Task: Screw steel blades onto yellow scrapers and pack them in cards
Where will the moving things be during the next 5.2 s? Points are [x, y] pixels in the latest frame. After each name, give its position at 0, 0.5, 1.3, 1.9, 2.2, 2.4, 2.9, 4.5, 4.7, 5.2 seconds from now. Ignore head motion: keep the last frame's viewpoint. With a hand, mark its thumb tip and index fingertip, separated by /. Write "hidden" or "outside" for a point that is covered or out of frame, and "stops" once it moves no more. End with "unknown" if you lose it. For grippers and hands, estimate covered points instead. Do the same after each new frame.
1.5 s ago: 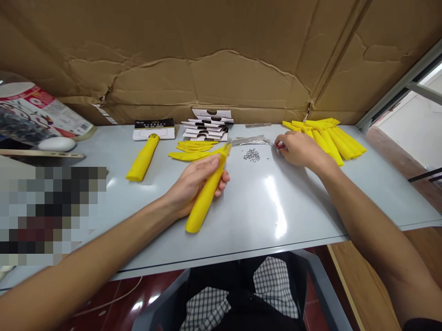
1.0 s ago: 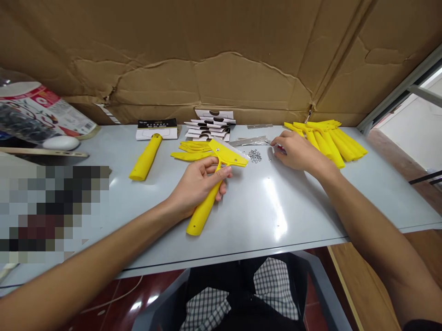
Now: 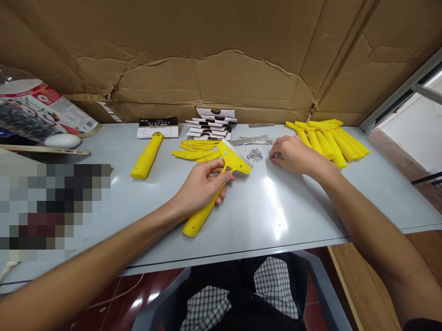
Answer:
yellow scraper with steel blade: [212, 190] [212, 191] [213, 193] [213, 194] [212, 194] [212, 187] [230, 166] [215, 188] [215, 189] [218, 198]
small metal screw: hidden hidden hidden hidden hidden hidden hidden hidden [262, 155] [241, 166]
left hand: [237, 174]/[233, 176] [238, 176]/[234, 179] [239, 177]/[233, 181] [238, 177]/[235, 180] [236, 176]/[234, 179] [234, 174]/[227, 154] [227, 182]/[238, 171] [237, 171]/[233, 163] [237, 172]/[233, 164] [242, 178]/[239, 170]
right hand: [277, 158]/[273, 162] [252, 164]/[251, 168] [244, 170]/[243, 174] [244, 170]/[246, 170] [248, 167]/[248, 160] [251, 168]/[250, 156] [246, 167]/[249, 158] unknown

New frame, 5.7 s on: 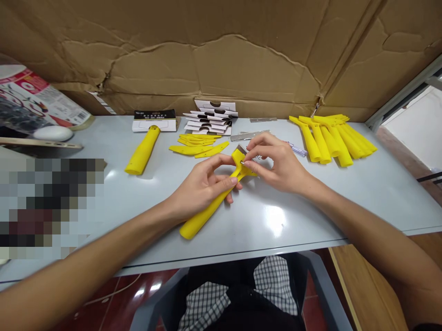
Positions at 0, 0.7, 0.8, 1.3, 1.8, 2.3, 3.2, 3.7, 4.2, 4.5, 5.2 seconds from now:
small screwdriver with clear handle and red collar: [295, 148] [295, 148] [295, 148] [295, 148] [295, 148] [287, 144] [263, 160] [263, 157] [263, 154] [264, 151] [262, 149]
left hand: [245, 179]/[238, 168] [247, 179]/[237, 169] [248, 179]/[237, 169] [246, 179]/[237, 169] [244, 180]/[237, 171] [240, 169]/[233, 163] [238, 165]/[233, 158] [237, 168]/[231, 159] [234, 169]/[225, 157] [234, 169]/[226, 157] [236, 170]/[230, 161]
right hand: [247, 161]/[244, 166] [248, 162]/[246, 167] [247, 162]/[246, 167] [247, 161]/[245, 166] [246, 163]/[246, 166] [285, 145]/[280, 137] [263, 163]/[253, 163] [262, 160]/[251, 162] [260, 155]/[255, 159] [261, 151]/[260, 156] [266, 153]/[255, 154]

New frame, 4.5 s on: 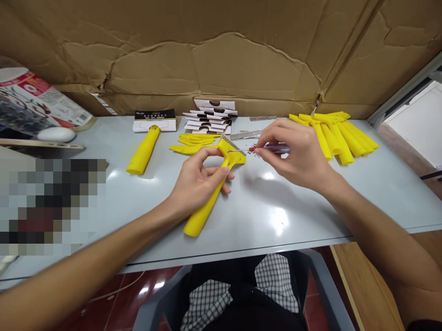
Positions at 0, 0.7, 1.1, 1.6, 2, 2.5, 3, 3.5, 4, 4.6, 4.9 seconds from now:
right hand: [260, 149]/[260, 154] [266, 151]/[254, 152] [261, 146]/[261, 151] [260, 150]/[263, 150] [262, 148]/[262, 150] [261, 150]/[264, 149] [258, 148]/[266, 149] [260, 148]/[265, 147] [261, 151]/[264, 147] [265, 154]/[261, 146] [259, 149]/[267, 148]

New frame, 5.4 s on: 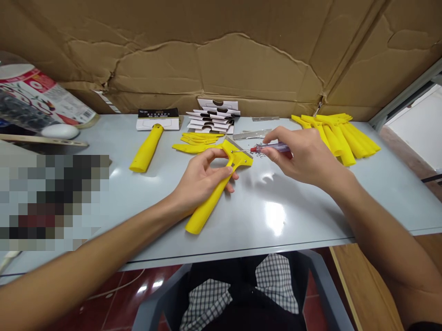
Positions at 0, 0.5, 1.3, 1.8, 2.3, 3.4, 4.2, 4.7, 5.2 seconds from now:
small screwdriver with clear handle and red collar: [264, 149] [263, 149] [263, 148] [263, 145] [263, 146] [264, 148] [262, 149] [263, 152] [263, 160]
right hand: [263, 151]/[265, 146] [263, 153]/[264, 146] [264, 153]/[264, 149] [264, 149]/[264, 147] [268, 152]/[263, 147] [264, 153]/[263, 148] [261, 155]/[259, 152] [259, 151]/[260, 159] [261, 164]/[249, 158]

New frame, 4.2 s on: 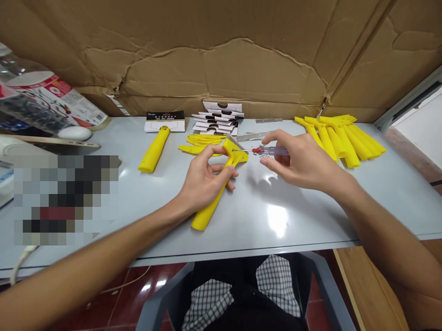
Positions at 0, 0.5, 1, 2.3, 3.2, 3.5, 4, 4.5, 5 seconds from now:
yellow scraper with steel blade: [218, 187] [218, 187] [218, 187] [217, 181] [252, 159] [263, 145] [267, 145] [269, 142] [276, 133]
small screwdriver with clear handle and red collar: [266, 151] [267, 153] [266, 161] [295, 141] [289, 145] [289, 145] hidden hidden hidden
black and white packaging card: [223, 107] [223, 107] [223, 107] [223, 107] [223, 107] [223, 107] [223, 107] [225, 106] [240, 115]
left hand: [239, 169]/[227, 157] [239, 168]/[228, 157] [238, 169]/[230, 156] [232, 159]/[232, 157] [234, 152]/[225, 138] [214, 138]/[204, 125] [220, 98]/[207, 99] [223, 101]/[211, 92] [231, 124]/[216, 97]
right hand: [264, 157]/[263, 153] [263, 152]/[264, 160] [265, 165]/[253, 160] [293, 144]/[292, 143] [238, 175]/[249, 175] [256, 154]/[261, 149] [253, 152]/[267, 145] [256, 149]/[269, 143] [264, 140]/[274, 135]

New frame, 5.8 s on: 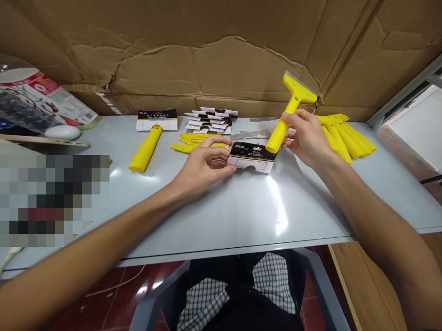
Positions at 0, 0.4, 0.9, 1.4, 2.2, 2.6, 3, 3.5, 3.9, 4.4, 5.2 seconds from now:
yellow scraper with steel blade: [288, 113] [282, 118] [274, 129] [270, 133] [265, 136] [273, 123] [275, 125] [278, 124] [276, 125] [268, 130] [263, 138]
black and white packaging card: [252, 157] [239, 152] [243, 149] [239, 159] [242, 172] [249, 167] [245, 166] [247, 169] [249, 165] [250, 164] [244, 168]
left hand: [243, 169]/[235, 167] [234, 155]/[224, 155] [234, 172]/[255, 173] [239, 175]/[258, 172] [240, 207]/[227, 172] [240, 167]/[235, 149] [237, 163]/[236, 153] [240, 168]/[237, 149] [242, 170]/[235, 161] [244, 161]/[240, 158] [233, 151]/[224, 154]
right hand: [276, 113]/[290, 117] [270, 118]/[282, 119] [263, 128]/[271, 130] [263, 132]/[269, 133] [258, 135]/[264, 135] [267, 123]/[271, 123] [266, 126]/[276, 125] [268, 125]/[279, 124] [264, 126]/[277, 125] [253, 140]/[260, 136] [244, 152]/[248, 154]

